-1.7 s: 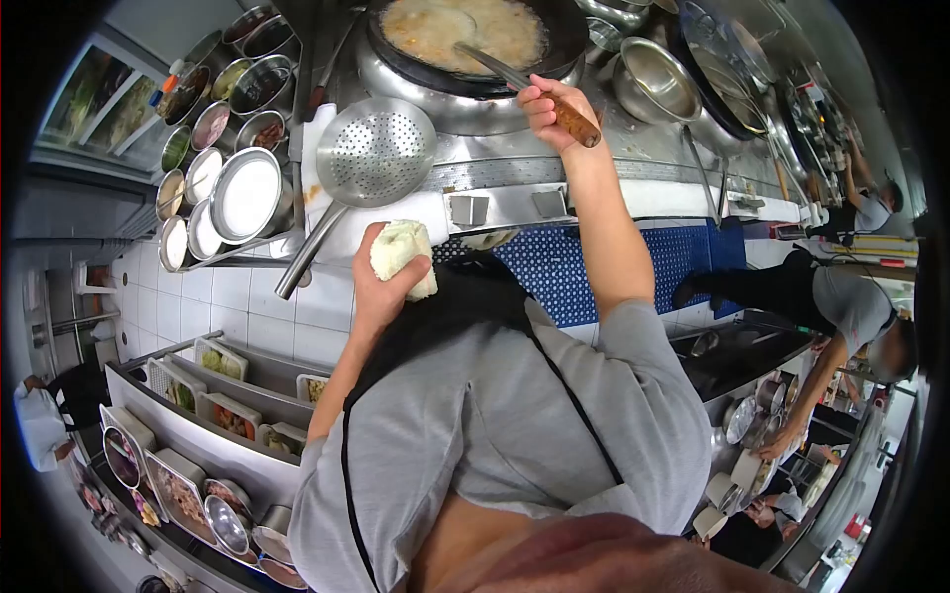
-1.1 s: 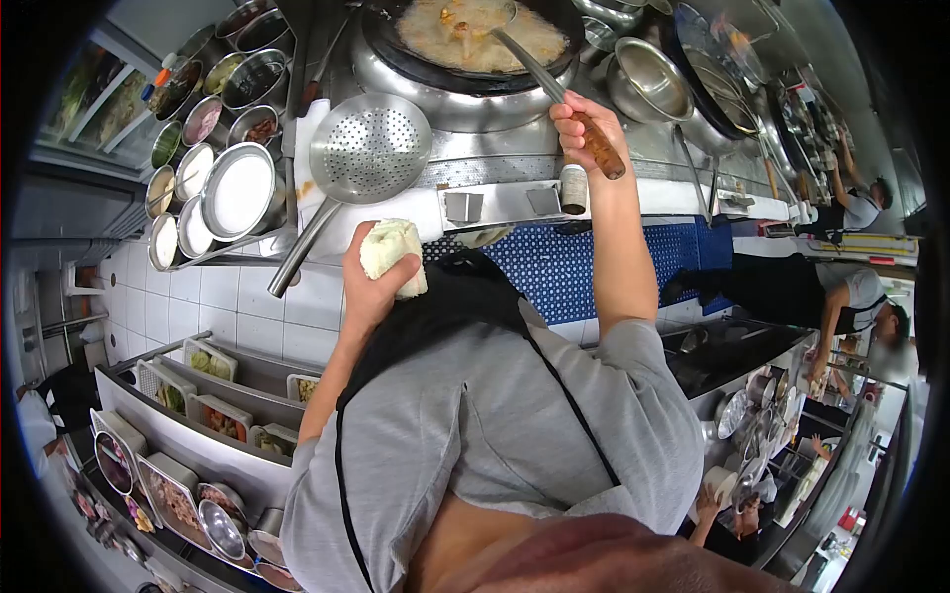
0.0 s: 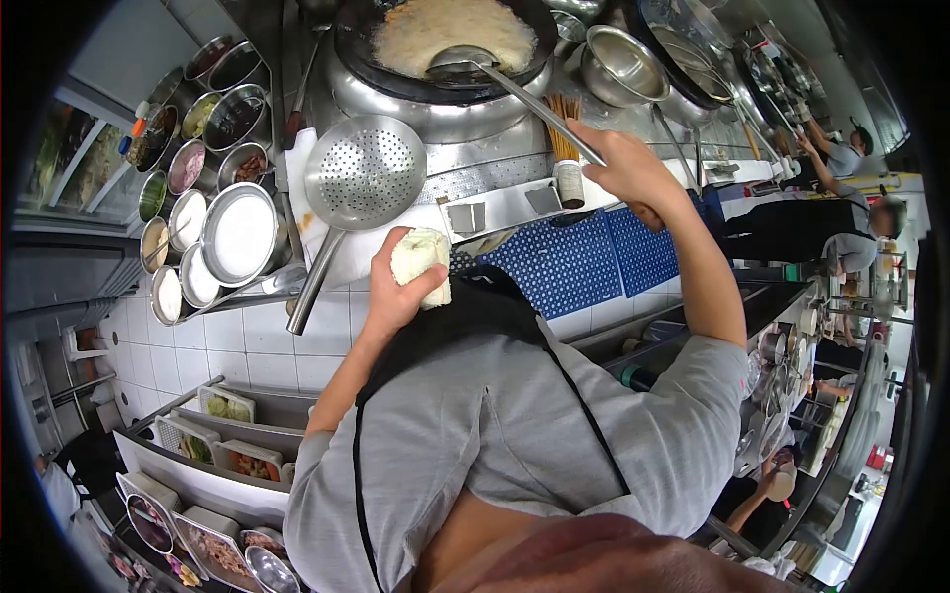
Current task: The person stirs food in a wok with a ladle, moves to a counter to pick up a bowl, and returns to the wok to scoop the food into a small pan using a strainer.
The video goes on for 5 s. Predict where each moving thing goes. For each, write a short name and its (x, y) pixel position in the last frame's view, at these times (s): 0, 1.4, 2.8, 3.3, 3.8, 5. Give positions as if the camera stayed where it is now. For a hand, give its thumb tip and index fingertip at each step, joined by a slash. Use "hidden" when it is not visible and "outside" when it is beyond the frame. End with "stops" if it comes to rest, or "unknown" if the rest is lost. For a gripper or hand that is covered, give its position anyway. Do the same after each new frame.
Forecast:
steel ladle with wooden handle: (534, 107) (506, 74) (512, 62) (504, 83) (528, 72) (526, 77)
folded pale yellow cloth: (422, 262) (416, 278) (404, 268) (412, 267) (402, 276) (420, 264)
left hand: (441, 270)/(429, 242) (437, 282)/(422, 255) (426, 271)/(409, 247) (435, 272)/(416, 245) (426, 281)/(409, 254) (443, 268)/(426, 242)
right hand: (596, 170)/(575, 121) (544, 108)/(521, 72) (520, 81)/(518, 71) (540, 85)/(531, 95) (541, 100)/(541, 77) (559, 120)/(543, 90)

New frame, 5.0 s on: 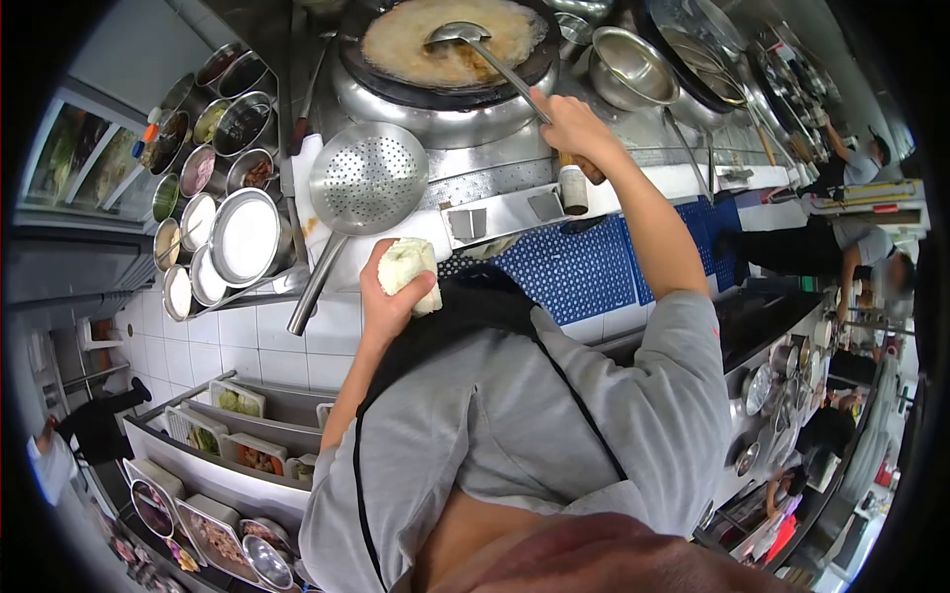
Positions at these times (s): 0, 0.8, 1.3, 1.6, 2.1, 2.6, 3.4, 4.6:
steel ladle with wooden handle: (515, 82) (495, 59) (519, 92) (545, 88) (610, 169) (588, 170) stops
folded pale yellow cloth: (408, 271) (409, 287) (407, 294) (403, 301) (454, 303) (518, 299) (496, 264) (621, 360)
left hand: (430, 275)/(415, 249) (430, 292)/(417, 265) (425, 305)/(417, 277) (421, 309)/(411, 282) (471, 310)/(461, 295) (531, 307)/(519, 293) (506, 277)/(508, 258) (619, 375)/(625, 359)
right hand: (555, 124)/(539, 94) (525, 90)/(504, 59) (548, 133)/(528, 92) (569, 149)/(565, 105) (608, 232)/(624, 204) (587, 220)/(595, 196) (538, 385)/(534, 385) (621, 391)/(612, 390)

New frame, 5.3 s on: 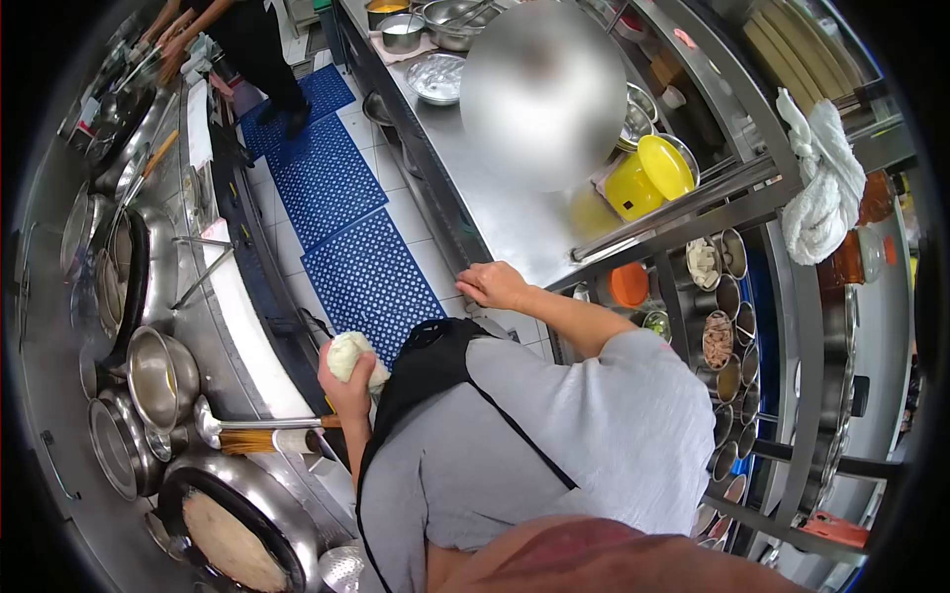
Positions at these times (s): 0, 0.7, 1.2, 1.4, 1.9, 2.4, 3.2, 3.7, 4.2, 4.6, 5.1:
steel ladle with wooden handle: (272, 424) (272, 424) (272, 424) (272, 424) (250, 410) (210, 462) (206, 506) (221, 437) (266, 404) (268, 424) (269, 425)
folded pale yellow cloth: (353, 357) (288, 330) (296, 373) (317, 416) (368, 520) (374, 535) (360, 510) (351, 499) (331, 488) stops
left hand: (366, 354)/(350, 343) (297, 320)/(281, 320) (295, 354)/(283, 373) (310, 399)/(302, 416) (366, 513)/(354, 517) (371, 531)/(361, 533) (347, 503)/(348, 510) (341, 490)/(344, 502) (339, 480)/(322, 503) (344, 485)/(320, 511) (313, 491)/(297, 513)
right hand: (461, 287)/(466, 283) (352, 257)/(363, 255) (227, 328)/(228, 328) (298, 397)/(302, 393) (319, 417)/(322, 408) (219, 458)/(202, 464) (219, 497)/(201, 496) (266, 423)/(241, 420) (322, 393)/(294, 387) (343, 435)/(302, 417) (289, 334)/(308, 332)

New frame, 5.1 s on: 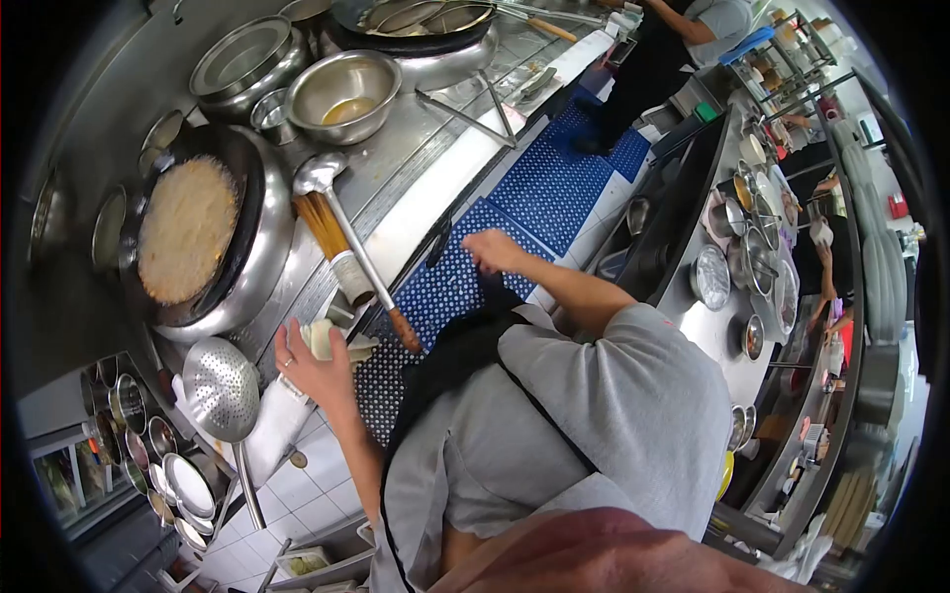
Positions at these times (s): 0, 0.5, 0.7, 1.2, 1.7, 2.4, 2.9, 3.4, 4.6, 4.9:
wire strainer with wooden handle: (512, 13) (512, 13) (513, 14) (514, 12) (502, 10) (450, 28) (452, 26) (453, 29) (459, 32) (479, 30)
all-metal fine mesh skimmer: (453, 9) (453, 9) (453, 9) (453, 9) (453, 15) outside outside outside outside outside
left hand: (332, 333)/(296, 322) (498, 155)/(497, 164) (529, 109)/(527, 114) (554, 55)/(546, 63) (531, 37)/(545, 45) (464, 60)/(460, 64) (469, 60)/(467, 63) (472, 63)/(464, 65) (481, 70)/(477, 71) (508, 64)/(502, 66)
right hand: (466, 240)/(471, 257) (559, 38)/(565, 32) (549, 35)/(554, 7) (553, 47)/(554, 17) (527, 12)/outside outside (523, 11)/(515, 11) outside (507, 3)/outside outside

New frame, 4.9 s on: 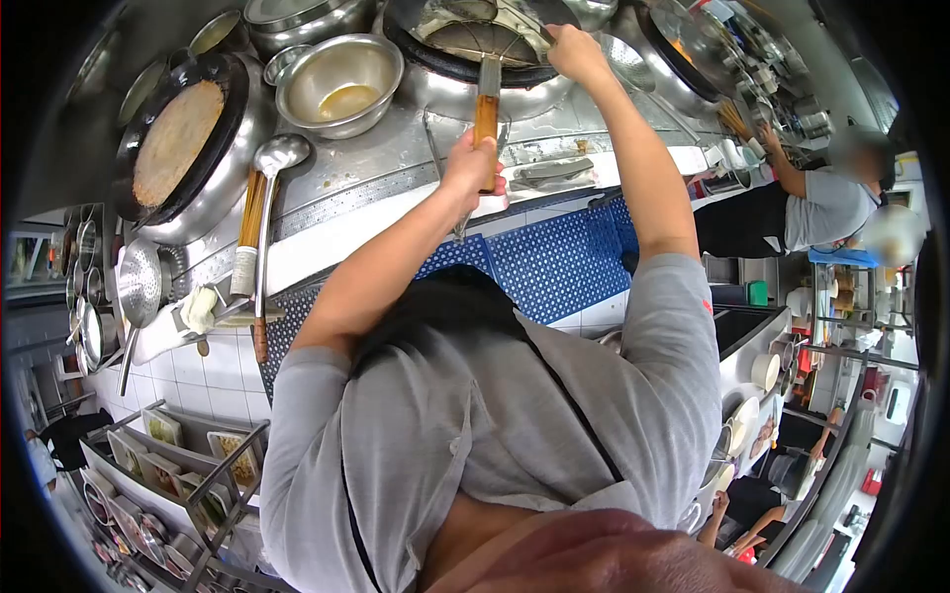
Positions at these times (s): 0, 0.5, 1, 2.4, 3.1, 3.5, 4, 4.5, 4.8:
wire strainer with wooden handle: (490, 77) (445, 56) (439, 50) (435, 62) (440, 56) (433, 56) (431, 56) (458, 65) (470, 70)
all-metal fine mesh skimmer: (520, 15) (603, 33) (538, 35) (536, 19) (569, 19) (552, 5) outside (518, 46) (516, 61)
left hand: (493, 138)/(492, 135) (406, 110)/(404, 105) (394, 104)/(394, 102) (409, 118)/(406, 107) (412, 119)/(407, 110) (409, 118)/(405, 113) (408, 123)/(406, 115) (438, 130)/(428, 112) (448, 130)/(437, 112)
right hand: (559, 44)/(550, 25) (620, 73)/(621, 62) (579, 70)/(577, 63) (583, 62)/(580, 53) (608, 67)/(607, 56) (601, 46)/(599, 42) outside (537, 86)/(540, 66) (616, 193)/(606, 194)

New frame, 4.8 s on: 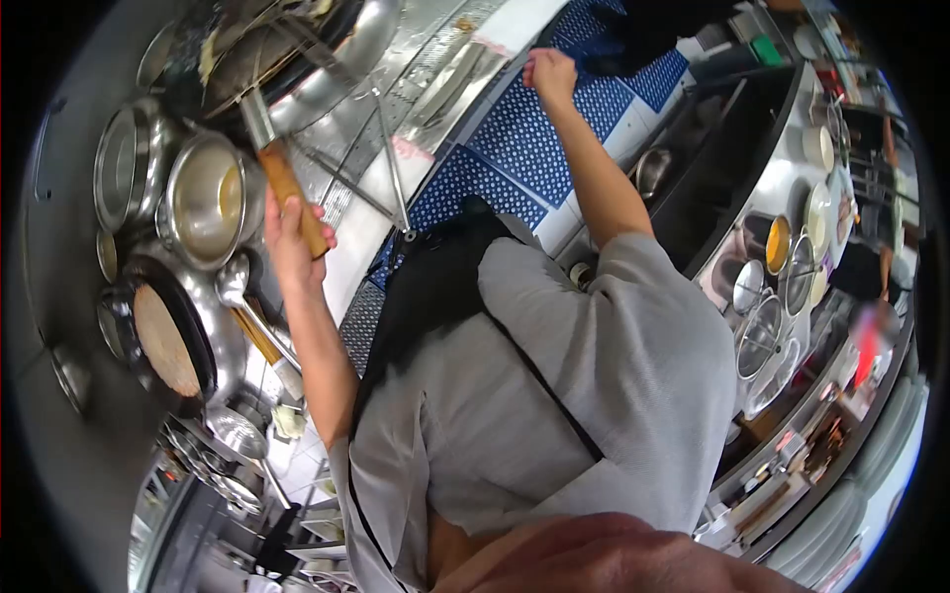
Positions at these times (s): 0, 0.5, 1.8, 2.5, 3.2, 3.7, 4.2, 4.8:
wire strainer with wooden handle: (257, 119) (279, 101) (185, 193) (186, 186) (189, 185) (180, 206) (208, 178) (204, 178)
all-metal fine mesh skimmer: (297, 37) (297, 37) outside outside outside outside outside outside
left hand: (295, 194)/(278, 176) (315, 180)/(297, 165) (217, 245)/(191, 218) (224, 242)/(195, 217) (225, 237)/(196, 215) (221, 249)/(191, 227) (255, 230)/(219, 209) (251, 233)/(218, 212)
right hand: (535, 52)/(525, 59) (485, 57)/(477, 63) (313, 0)/outside outside outside outside (300, 5)/outside outside

